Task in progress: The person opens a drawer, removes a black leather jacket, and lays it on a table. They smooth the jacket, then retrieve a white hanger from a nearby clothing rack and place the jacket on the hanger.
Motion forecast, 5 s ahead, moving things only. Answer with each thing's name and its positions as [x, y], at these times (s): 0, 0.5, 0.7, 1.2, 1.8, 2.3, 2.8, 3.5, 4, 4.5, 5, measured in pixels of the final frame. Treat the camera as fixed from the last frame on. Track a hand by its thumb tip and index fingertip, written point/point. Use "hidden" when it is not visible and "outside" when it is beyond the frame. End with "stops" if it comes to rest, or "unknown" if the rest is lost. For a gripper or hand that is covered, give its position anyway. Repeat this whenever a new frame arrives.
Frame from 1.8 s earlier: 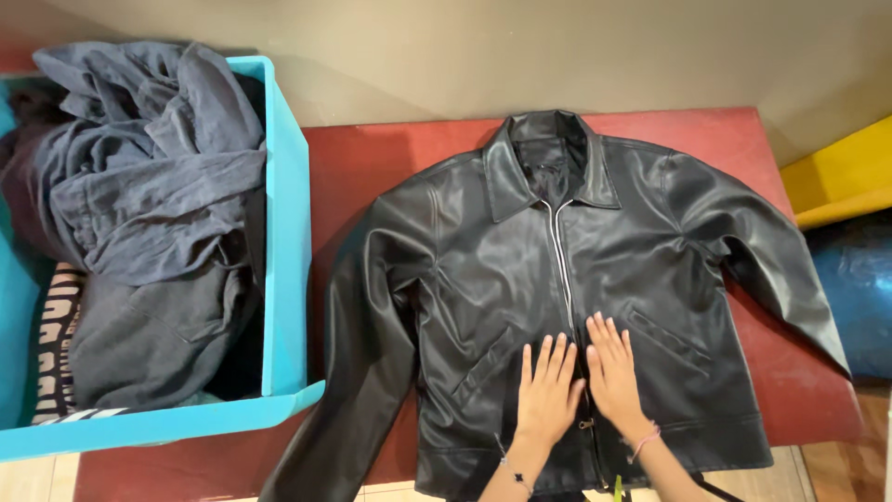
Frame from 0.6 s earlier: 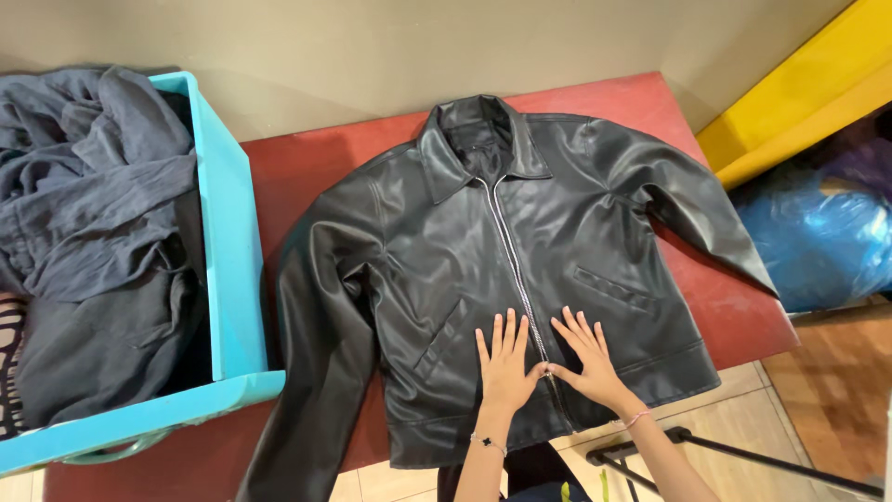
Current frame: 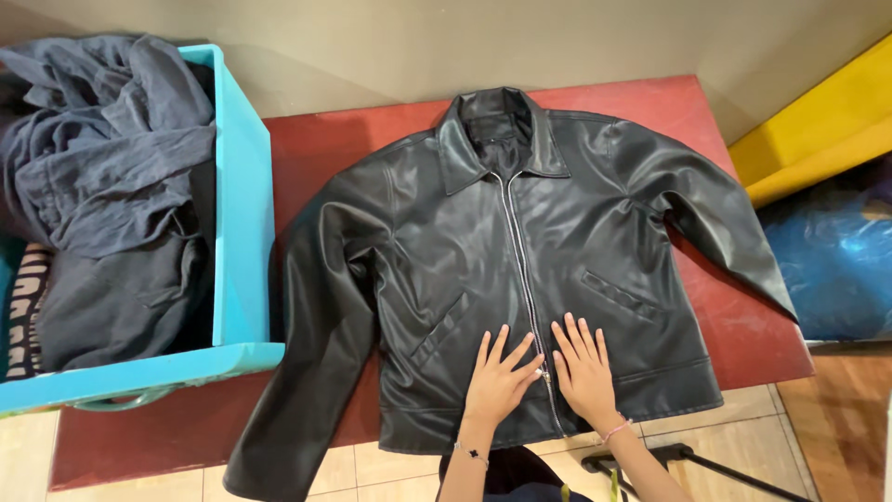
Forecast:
left hand: [539, 375]/[542, 355] [552, 397]/[531, 332] [559, 396]/[534, 328] [553, 391]/[528, 326] [562, 401]/[521, 324] [563, 400]/[521, 323] [544, 355]/[539, 321] [496, 344]/[488, 326] [397, 384]/[374, 375] [402, 391]/[407, 407] [422, 422]/[392, 399]
right hand: [557, 355]/[556, 324] [547, 377]/[538, 360] [549, 377]/[539, 356] [539, 377]/[538, 364] [555, 374]/[555, 366] [540, 304]/[544, 298] [553, 340]/[553, 307] [582, 330]/[595, 297] [470, 346]/[463, 318] [424, 357]/[416, 318] [459, 361]/[451, 326]

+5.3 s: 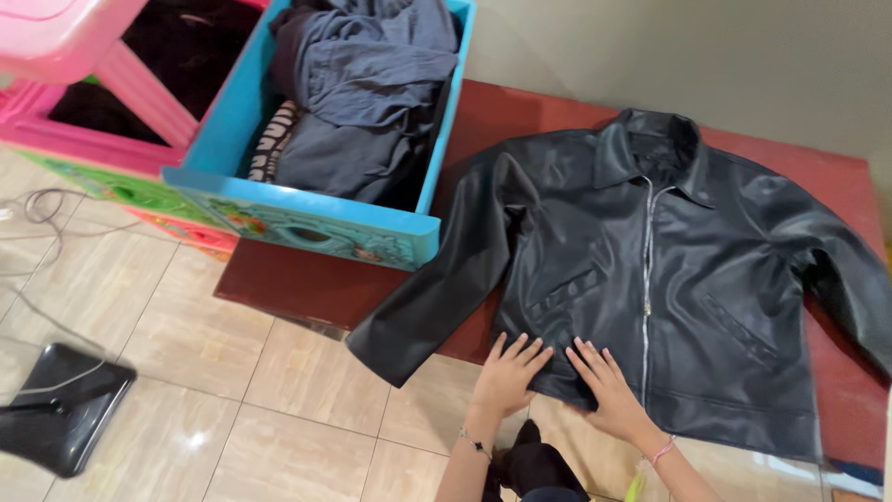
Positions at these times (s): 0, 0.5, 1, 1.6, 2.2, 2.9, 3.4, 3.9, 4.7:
black leather jacket: [648, 279] [649, 284] [645, 279] [645, 279] [645, 279] [645, 279] [641, 274] [646, 260] [655, 246]
left hand: [536, 391]/[551, 348] [543, 350]/[550, 321] [478, 374]/[518, 347] [549, 374]/[552, 337] [558, 368]/[552, 338] [640, 321]/[640, 293] [632, 313]/[632, 300] [640, 305]/[641, 268] [638, 318]/[635, 271]
right hand: [572, 407]/[569, 349] [611, 357]/[592, 330] [597, 407]/[573, 356] [563, 375]/[567, 337] [564, 383]/[564, 347] [647, 316]/[641, 291] [637, 318]/[637, 302] [640, 309]/[643, 302] [642, 284]/[647, 280]

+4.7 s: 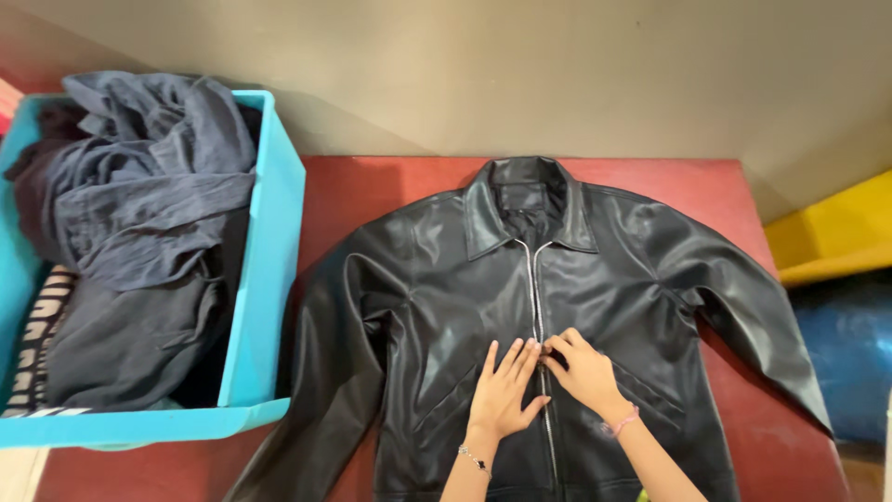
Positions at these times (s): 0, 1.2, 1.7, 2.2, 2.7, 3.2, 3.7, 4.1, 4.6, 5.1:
black leather jacket: [538, 335] [570, 313] stops
left hand: [548, 399]/[535, 345] [560, 419]/[565, 372] [611, 473]/[630, 432] outside/[660, 485] outside/[610, 488] outside outside outside outside outside
right hand: [545, 358]/[550, 351] [658, 496]/[691, 476] outside outside outside outside outside outside outside outside

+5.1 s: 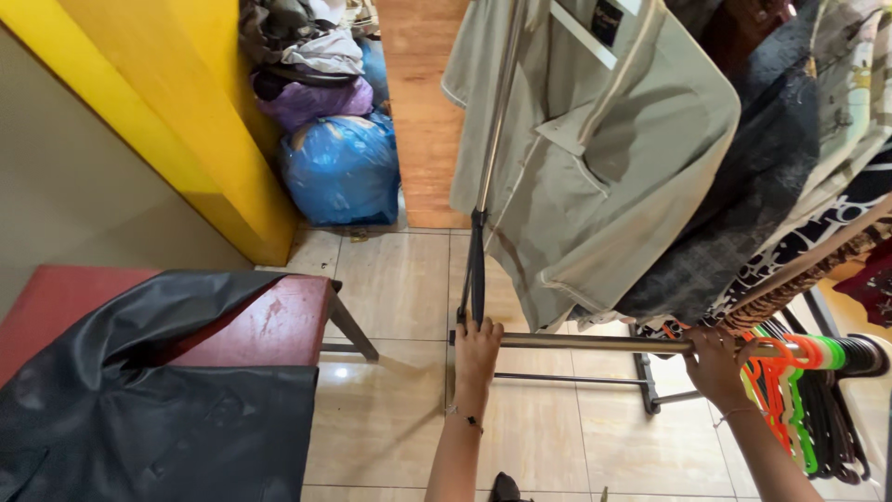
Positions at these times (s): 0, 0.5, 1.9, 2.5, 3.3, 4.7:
metal clothing rack: [613, 335] [602, 329] [554, 319] [561, 313] [569, 310] [569, 310]
left hand: [486, 341]/[493, 329] [462, 335]/[472, 327] [510, 333]/[491, 304] [509, 323]/[479, 298] [540, 366]/[516, 336] [587, 389]/[563, 357]
right hand: [681, 343]/[679, 330] [659, 337]/[659, 322] [592, 339]/[600, 298] [594, 347]/[594, 297] [611, 351]/[609, 300] [642, 395]/[645, 346]

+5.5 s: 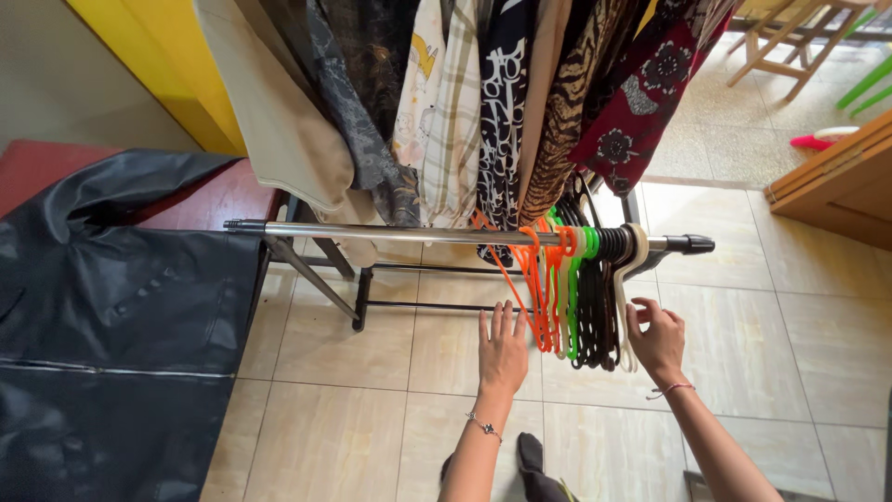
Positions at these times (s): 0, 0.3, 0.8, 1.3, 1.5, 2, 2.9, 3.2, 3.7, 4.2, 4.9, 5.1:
white plastic hanger: [623, 293] [633, 293] [684, 300] [753, 334] [728, 333] [702, 328] [761, 363] [777, 355] [691, 327] [523, 326] [329, 417] [294, 411]
left hand: [520, 341]/[519, 312] [542, 343]/[538, 313] [562, 338]/[558, 314] [624, 351]/[629, 316] [629, 351]/[632, 313] [626, 353]/[629, 321] [619, 365]/[621, 321] [661, 374]/[671, 312] [622, 367]/[617, 308] [502, 379]/[465, 327] [346, 468]/[280, 440] [315, 465]/[246, 445]
right hand: [629, 310]/[636, 303] [644, 279]/[649, 262] [701, 254]/[692, 261] [749, 285]/[744, 283] [730, 294]/[726, 295] [697, 282]/[697, 283] [776, 314]/[762, 319] [794, 300]/[773, 308] [691, 263]/[670, 274] [571, 351]/[550, 283] [406, 389]/[363, 343] [378, 381]/[333, 339]

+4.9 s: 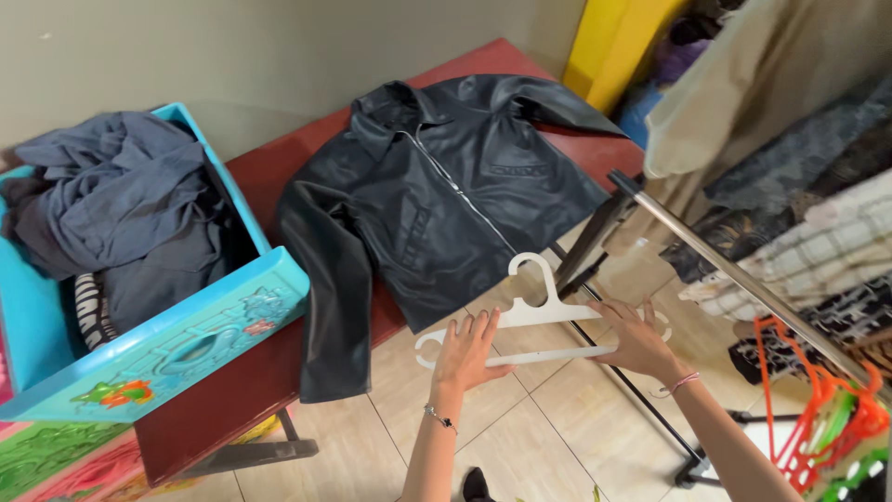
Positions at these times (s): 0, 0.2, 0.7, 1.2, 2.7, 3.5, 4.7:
black leather jacket: [449, 188] [449, 188] [449, 188] [449, 188] [449, 188] [449, 188] [450, 169]
white plastic hanger: [544, 321] [524, 299] [510, 224] [499, 196] [441, 146] [441, 92] [409, 110]
left hand: [511, 367]/[493, 307] [494, 345]/[470, 292] [493, 266]/[464, 224] [484, 236]/[456, 200] [436, 181]/[407, 154] [413, 140]/[391, 127] [413, 145]/[405, 138]
right hand: [590, 362]/[588, 301] [570, 338]/[564, 281] [563, 253]/[545, 202] [548, 215]/[529, 173] [483, 158]/[465, 123] [477, 104]/[458, 68] [436, 124]/[414, 86]

